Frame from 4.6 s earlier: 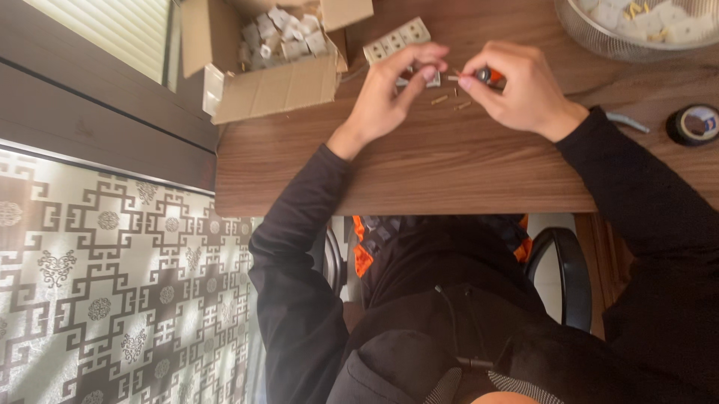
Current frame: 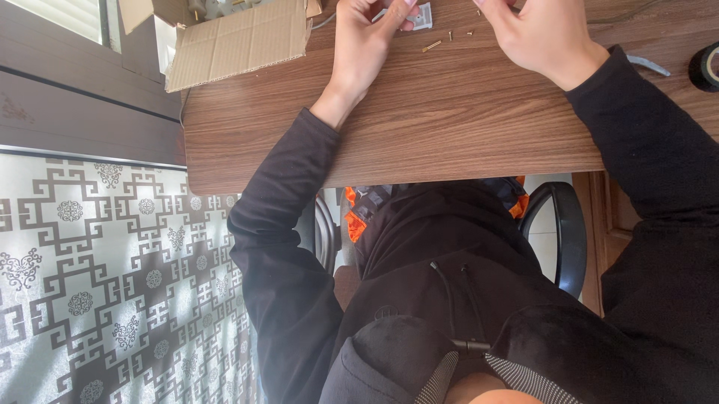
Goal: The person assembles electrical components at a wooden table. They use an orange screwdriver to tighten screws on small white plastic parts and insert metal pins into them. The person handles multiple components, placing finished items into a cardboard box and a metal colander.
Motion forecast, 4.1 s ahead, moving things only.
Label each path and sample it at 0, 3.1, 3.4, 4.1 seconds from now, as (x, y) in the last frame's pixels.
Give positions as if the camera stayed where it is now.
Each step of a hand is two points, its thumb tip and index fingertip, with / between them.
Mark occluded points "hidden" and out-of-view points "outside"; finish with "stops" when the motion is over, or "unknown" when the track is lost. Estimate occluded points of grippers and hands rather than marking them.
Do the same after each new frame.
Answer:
left hand: outside/(417, 6) (445, 26)/(446, 19) (445, 29)/(449, 15) (448, 27)/(448, 13)

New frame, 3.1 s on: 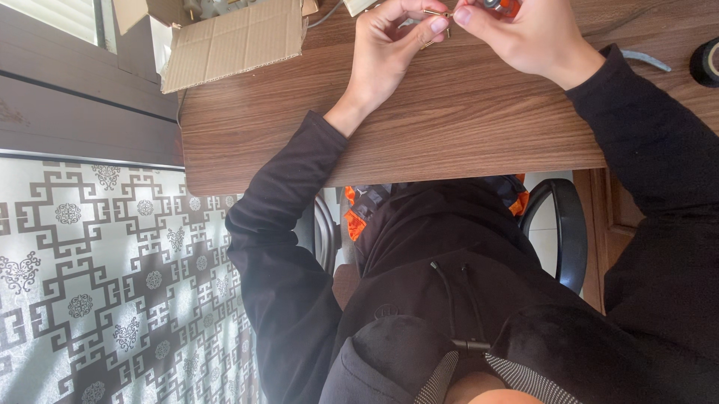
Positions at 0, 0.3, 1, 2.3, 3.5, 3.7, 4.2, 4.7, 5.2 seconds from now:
brass plug pin: (436, 13) (437, 14) (435, 12) (423, 5) (439, 24) (440, 24) (434, 13) (440, 28) (438, 27)
thin dark electrical wire: hidden hidden (472, 23) (453, 9) (491, 33) (492, 33) (501, 35) (465, 36) (463, 36)
left hand: (444, 22)/(444, 15) (444, 25)/(447, 11) (447, 23)/(447, 8) (435, 15)/(440, 2) (448, 35)/(451, 20) (448, 35)/(451, 18) (442, 30)/(439, 20) (449, 42)/(446, 33) (447, 41)/(443, 34)

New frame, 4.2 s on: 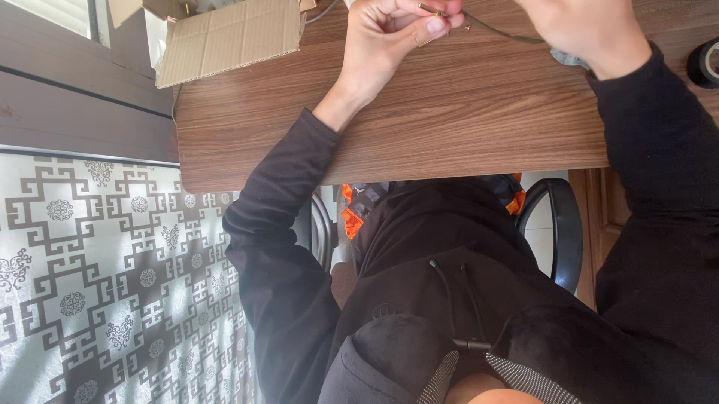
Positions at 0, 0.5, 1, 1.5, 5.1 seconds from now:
orange screwdriver: hidden hidden (500, 15) (506, 33) (499, 2)
brass plug pin: (433, 10) (439, 26) (437, 24) (442, 25) hidden
thin dark electrical wire: (500, 33) (464, 34) (461, 33) (459, 33) hidden
left hand: (440, 28)/(438, 17) (447, 40)/(444, 30) (446, 38)/(442, 31) (446, 39)/(443, 34) outside

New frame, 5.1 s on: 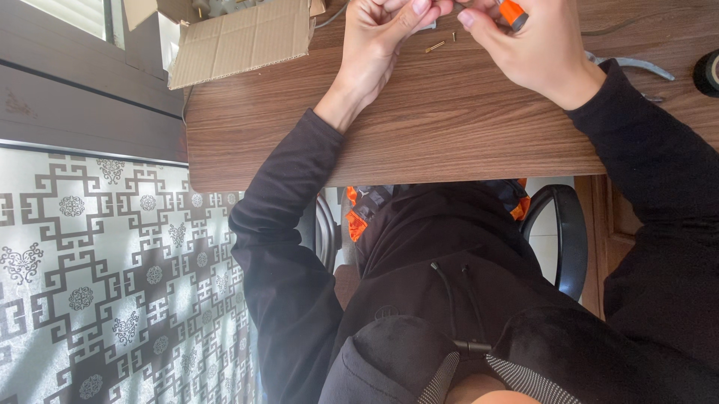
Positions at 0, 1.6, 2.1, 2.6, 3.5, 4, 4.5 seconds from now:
orange screwdriver: (509, 10) hidden hidden outside outside outside outside
thin dark electrical wire: hidden (496, 20) (496, 20) (497, 26) (499, 36) (503, 34) (494, 26)

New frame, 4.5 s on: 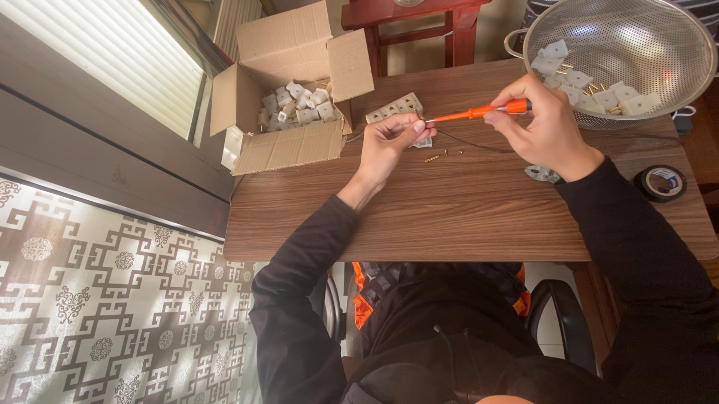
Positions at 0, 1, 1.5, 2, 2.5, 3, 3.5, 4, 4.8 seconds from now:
right hand: (488, 112)/(499, 104) (493, 112)/(492, 107) (490, 112)/(490, 113) (486, 118)/(488, 108) (477, 120)/(476, 108) (480, 123)/(479, 116) (486, 121)/(488, 107) (486, 123)/(488, 115) (486, 114)/(489, 104)

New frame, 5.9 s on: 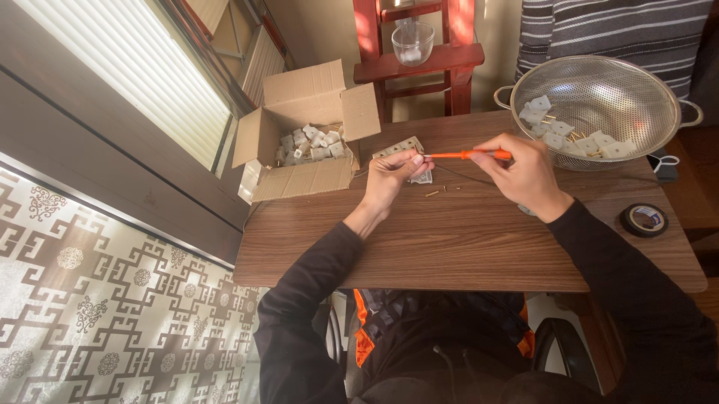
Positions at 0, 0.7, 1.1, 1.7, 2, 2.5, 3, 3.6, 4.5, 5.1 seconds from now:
orange screwdriver: (467, 155) (467, 154) (464, 154) (467, 153) (466, 156) (466, 160) (467, 160) (467, 159) (469, 160) (477, 139)

